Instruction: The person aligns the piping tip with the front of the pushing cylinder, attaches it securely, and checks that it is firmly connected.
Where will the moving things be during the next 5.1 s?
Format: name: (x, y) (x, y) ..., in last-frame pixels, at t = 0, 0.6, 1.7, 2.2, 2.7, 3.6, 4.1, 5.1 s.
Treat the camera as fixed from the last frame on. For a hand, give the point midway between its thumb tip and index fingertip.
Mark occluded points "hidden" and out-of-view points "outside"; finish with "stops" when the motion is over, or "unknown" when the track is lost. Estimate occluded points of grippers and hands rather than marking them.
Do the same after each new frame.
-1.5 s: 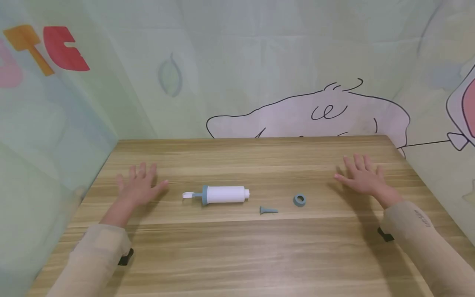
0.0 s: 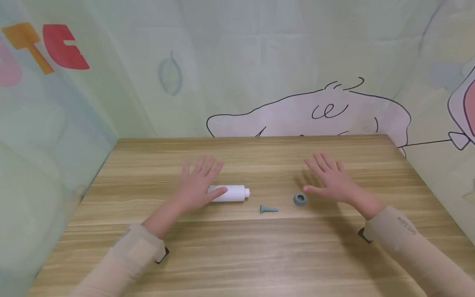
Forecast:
blue conical piping tip: (268, 209) (268, 209) (268, 209) (268, 209) (269, 208) (269, 192) (270, 186) (277, 188)
blue coupler ring: (299, 199) (299, 199) (298, 198) (299, 198) (298, 198) (291, 186) (286, 185) (274, 187)
left hand: (216, 175) (243, 195) (250, 211) (250, 210) (252, 208) (253, 193) (255, 187) (260, 189)
right hand: (294, 173) (289, 185) (285, 198) (285, 199) (285, 198) (281, 187) (276, 185) (264, 188)

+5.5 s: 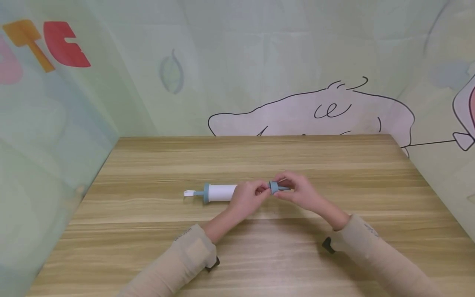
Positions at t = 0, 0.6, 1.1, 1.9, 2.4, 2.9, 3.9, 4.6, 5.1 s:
left hand: (261, 190) (262, 190) (262, 193) (260, 193) (260, 194) (259, 195) (244, 191) (232, 192) (229, 193)

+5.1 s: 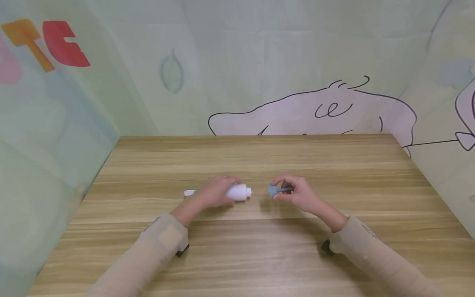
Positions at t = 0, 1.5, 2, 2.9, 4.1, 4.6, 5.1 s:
white piping cylinder with plunger: (226, 193) (239, 194) stops
left hand: (230, 193) (242, 192) stops

